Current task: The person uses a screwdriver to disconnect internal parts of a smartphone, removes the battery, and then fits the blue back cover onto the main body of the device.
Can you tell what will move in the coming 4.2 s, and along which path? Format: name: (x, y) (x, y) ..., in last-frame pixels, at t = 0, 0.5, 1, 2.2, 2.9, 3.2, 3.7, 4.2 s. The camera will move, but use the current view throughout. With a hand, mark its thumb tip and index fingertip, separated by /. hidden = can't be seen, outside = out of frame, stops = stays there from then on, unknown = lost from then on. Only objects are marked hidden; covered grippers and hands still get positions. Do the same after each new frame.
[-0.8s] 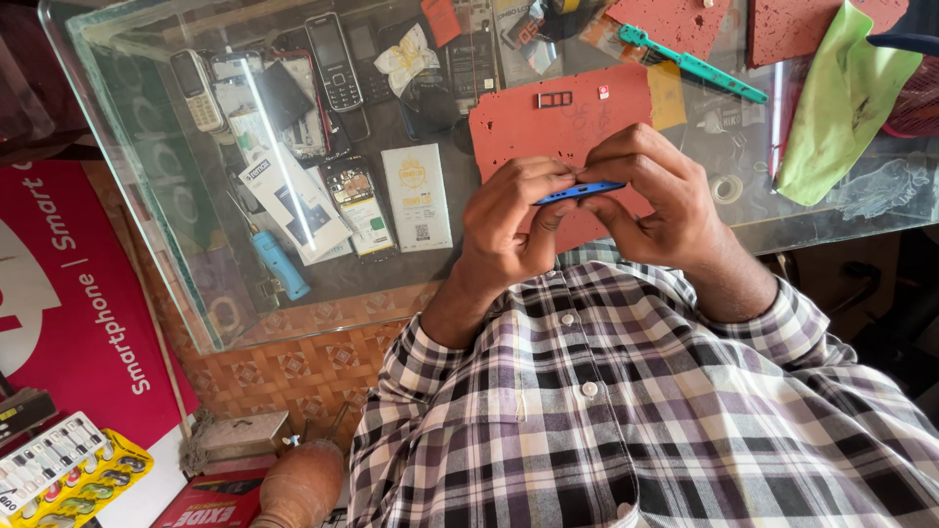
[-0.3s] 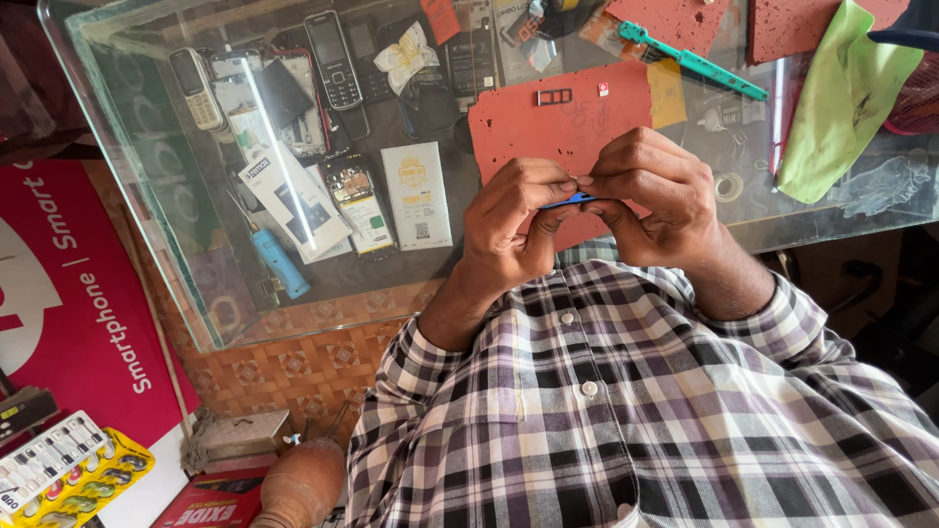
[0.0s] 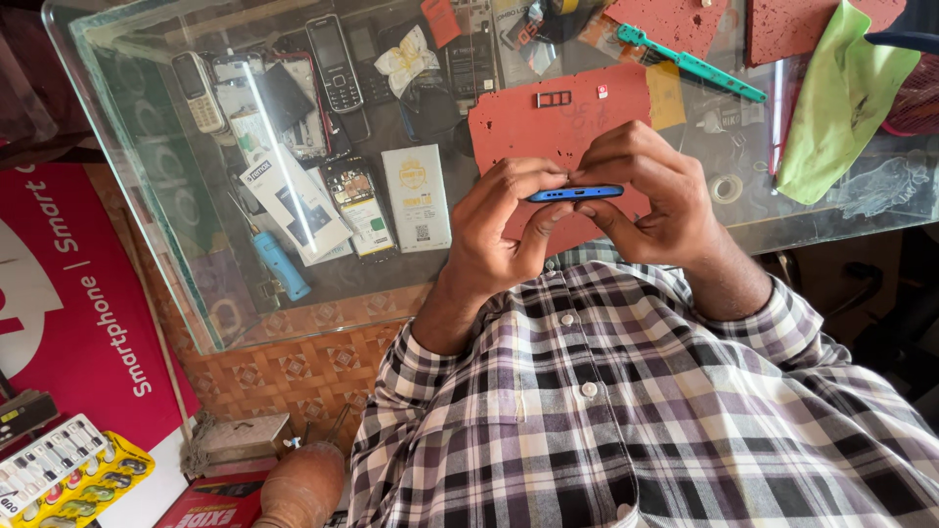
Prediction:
blue smartphone: (575, 194) (569, 201) (560, 196) (546, 184) (558, 192) stops
SIM card tray: (552, 100) (552, 100) (552, 100) (552, 100) hidden hidden hidden (573, 169)
small red and white SIM card: (602, 91) (602, 91) (602, 91) (602, 91) hidden hidden hidden (586, 159)
left hand: (569, 202)/(557, 179) (569, 196)/(563, 189) (560, 207)/(547, 181) (511, 136)/(507, 125) (560, 88)/(549, 95) (558, 81)/(552, 87) (565, 93)/(553, 87) (566, 188)/(563, 165)
right hand: (575, 206)/(582, 180) (586, 194)/(583, 185) (580, 193)/(585, 172) (634, 101)/(629, 79) (633, 93)/(641, 83) (636, 101)/(638, 90) (608, 128)/(608, 123) (597, 164)/(598, 144)

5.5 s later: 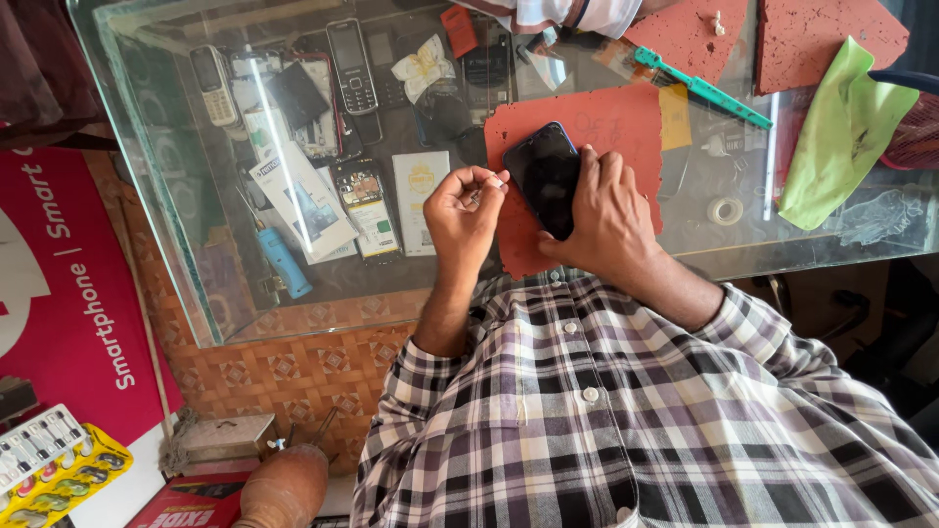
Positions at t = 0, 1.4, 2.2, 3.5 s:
blue smartphone: (550, 177) (587, 164) (566, 204) (562, 182)
SIM card tray: (478, 192) (526, 173) hidden hidden
left hand: (494, 178)/(493, 176) (531, 182)/(531, 154) (533, 209)/(540, 137) (557, 147)/(520, 107)
right hand: (545, 241)/(596, 146) (574, 227)/(624, 138) (572, 270)/(569, 181) unknown

